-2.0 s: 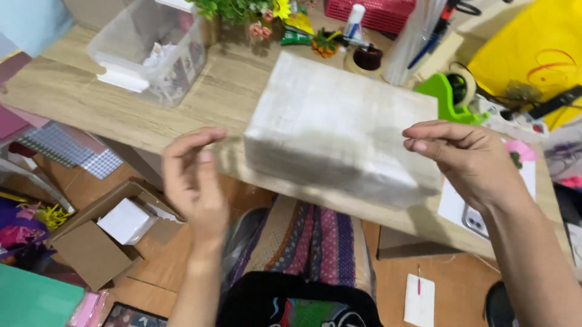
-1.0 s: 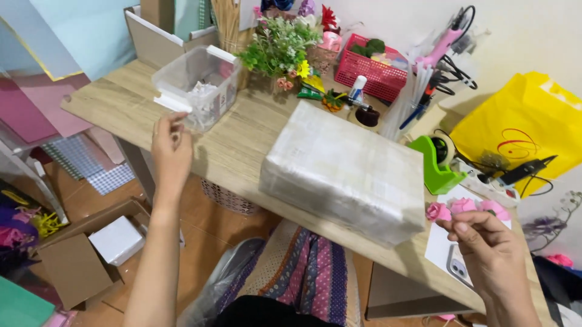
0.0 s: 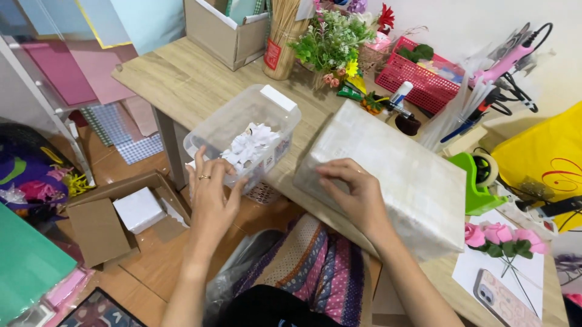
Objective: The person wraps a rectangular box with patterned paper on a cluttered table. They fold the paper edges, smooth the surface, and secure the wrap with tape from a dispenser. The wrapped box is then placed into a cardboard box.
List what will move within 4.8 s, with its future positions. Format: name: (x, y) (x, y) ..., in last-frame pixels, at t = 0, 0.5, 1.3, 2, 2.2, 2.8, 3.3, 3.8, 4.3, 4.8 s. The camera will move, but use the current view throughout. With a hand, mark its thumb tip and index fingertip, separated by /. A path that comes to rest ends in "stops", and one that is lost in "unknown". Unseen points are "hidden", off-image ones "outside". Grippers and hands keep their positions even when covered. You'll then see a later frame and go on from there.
paper-wrapped white and black box: (387, 177) (387, 177) (387, 177) (387, 177) (387, 177) (385, 173) (391, 184) (398, 192) (400, 197) (400, 217)
clear plastic container with paper scraps: (244, 138) (250, 136) (250, 133) (253, 126) (257, 111) (249, 101) stops
left hand: (248, 180)/(235, 179) (251, 184)/(241, 181) (255, 178)/(244, 178) (262, 166)/(253, 162) (270, 147)/(260, 137) (382, 142)/(385, 125) (380, 170)/(373, 146) (378, 184)/(382, 156) (375, 191)/(382, 164) (324, 191)/(294, 161)
right hand: (319, 181)/(318, 169) (288, 149)/(287, 148) (278, 128)/(267, 121) (276, 116)/(270, 109) (282, 124)/(280, 123) (438, 175)/(447, 163) (427, 203)/(441, 185) (429, 222)/(455, 197) (431, 231)/(460, 207) (444, 259)/(481, 247)

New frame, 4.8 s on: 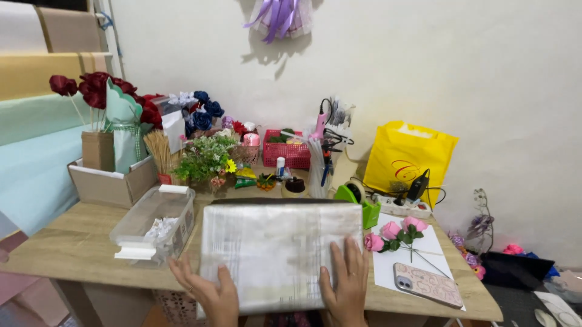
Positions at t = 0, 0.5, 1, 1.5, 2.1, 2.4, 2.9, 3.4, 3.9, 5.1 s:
paper-wrapped white and black box: (282, 254) (293, 253) (291, 225) (286, 228) (291, 227) (270, 227) (273, 224) (258, 212) (259, 188) (259, 184)
left hand: (221, 266)/(185, 255) (211, 277)/(206, 259) (210, 237)/(218, 228) (207, 224)/(206, 210) (223, 241)/(220, 246) (236, 239)/(198, 234) (228, 239)/(203, 236) (294, 235)/(282, 207) (318, 218)/(315, 206) (315, 218)/(313, 202)
right hand: (325, 268)/(335, 245) (373, 279)/(374, 260) (350, 251)/(361, 236) (381, 230)/(373, 221) (361, 246)/(363, 233) (326, 265)/(345, 241) (317, 259)/(347, 235) (297, 286)/(313, 250) (381, 212)/(376, 205) (377, 210)/(379, 212)

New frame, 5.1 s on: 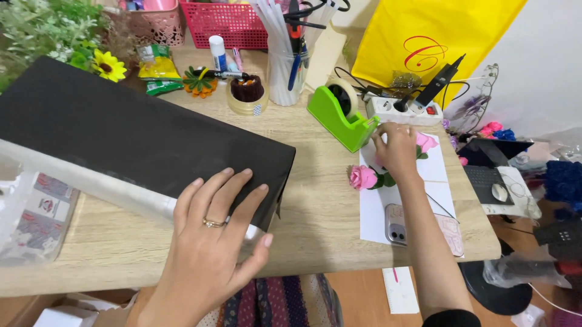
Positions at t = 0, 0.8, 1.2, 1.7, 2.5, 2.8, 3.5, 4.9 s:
paper-wrapped white and black box: (136, 150) (137, 203) (133, 190) (129, 187) (144, 192) (144, 192) (146, 192) hidden
left hand: (268, 232)/(263, 193) (253, 248)/(253, 223) (254, 252)/(258, 226) (253, 252)/(256, 225) (197, 285)/(189, 247) (46, 219)/(42, 196) (60, 199)/(68, 192) (60, 65)/(141, 50)
right hand: (374, 133)/(378, 135) (298, 260)/(298, 232) (274, 259)/(288, 213) (264, 254)/(279, 207) (289, 247)/(312, 204) (298, 247)/(299, 220) (270, 252)/(288, 195) (395, 96)/(387, 92)

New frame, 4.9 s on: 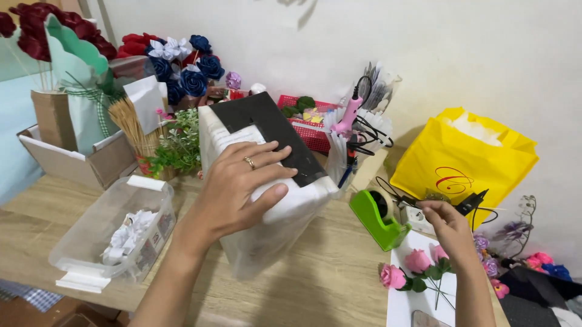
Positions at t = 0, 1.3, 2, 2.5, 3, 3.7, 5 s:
paper-wrapped white and black box: (262, 182) (249, 171) (230, 181) (240, 178) (247, 187) (257, 194) (287, 211)
left hand: (286, 187)/(297, 176) (282, 193)/(292, 189) (278, 203)/(297, 167) (296, 223)/(312, 180) (302, 239)/(317, 206) (308, 239)/(313, 226) (217, 207)/(216, 181)
right hand: (423, 211)/(417, 206) (403, 234)/(407, 237) (400, 205)/(397, 198) (330, 211)/(361, 165) (329, 221)/(343, 180) (326, 235)/(335, 173) (361, 278)/(375, 218)

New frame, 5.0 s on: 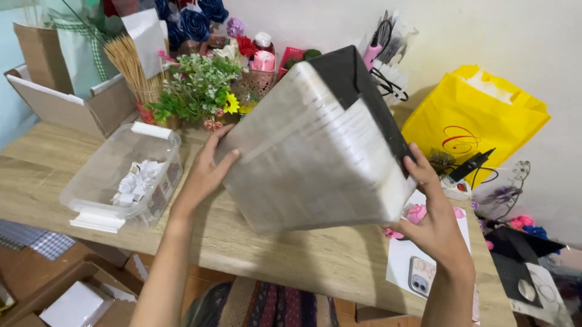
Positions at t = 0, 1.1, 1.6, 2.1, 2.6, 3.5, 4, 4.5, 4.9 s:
paper-wrapped white and black box: (318, 150) (281, 204) (267, 204) (270, 194) (276, 187) (267, 193) (270, 189) (277, 182) (276, 183)
left hand: (238, 150)/(235, 126) (366, 224)/(382, 203) (346, 205)/(342, 200) (351, 225)/(363, 197) (353, 213)/(355, 200) (350, 212)/(353, 202) (352, 209)/(354, 201) (357, 204)/(359, 198) (356, 204)/(357, 199)
right hand: (386, 218)/(403, 161) (365, 204)/(359, 213) (352, 195)/(350, 206) (354, 193)/(364, 208) (405, 163)/(406, 163) (416, 183)/(422, 183) (414, 189)/(415, 190) (423, 196)/(425, 197) (366, 202)/(367, 202)

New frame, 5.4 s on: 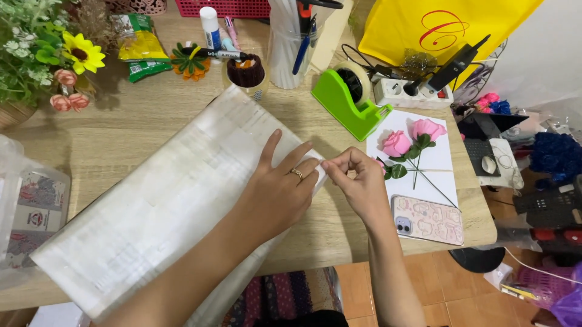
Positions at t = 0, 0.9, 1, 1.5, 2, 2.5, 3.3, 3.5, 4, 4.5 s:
paper-wrapped white and black box: (178, 207) (186, 207) (186, 208) (181, 219) (183, 221) (196, 245) (176, 244) (171, 241) (156, 237) (169, 230)
left hand: (313, 182)/(315, 173) (327, 180)/(314, 175) (327, 180)/(315, 175) (323, 178)/(313, 175) (316, 180)/(311, 171) (44, 242)/(56, 204) (41, 287)/(34, 246) (43, 269)/(39, 230) (161, 322)/(107, 287) (145, 322)/(106, 291)
right hand: (324, 166)/(328, 167) (324, 166)/(331, 159) (325, 166)/(329, 158) (317, 174)/(314, 161) (317, 183)/(314, 172) (369, 177)/(368, 170) (259, 251)/(246, 233) (223, 288)/(207, 263) (185, 298)/(185, 269) (251, 218)/(277, 168)

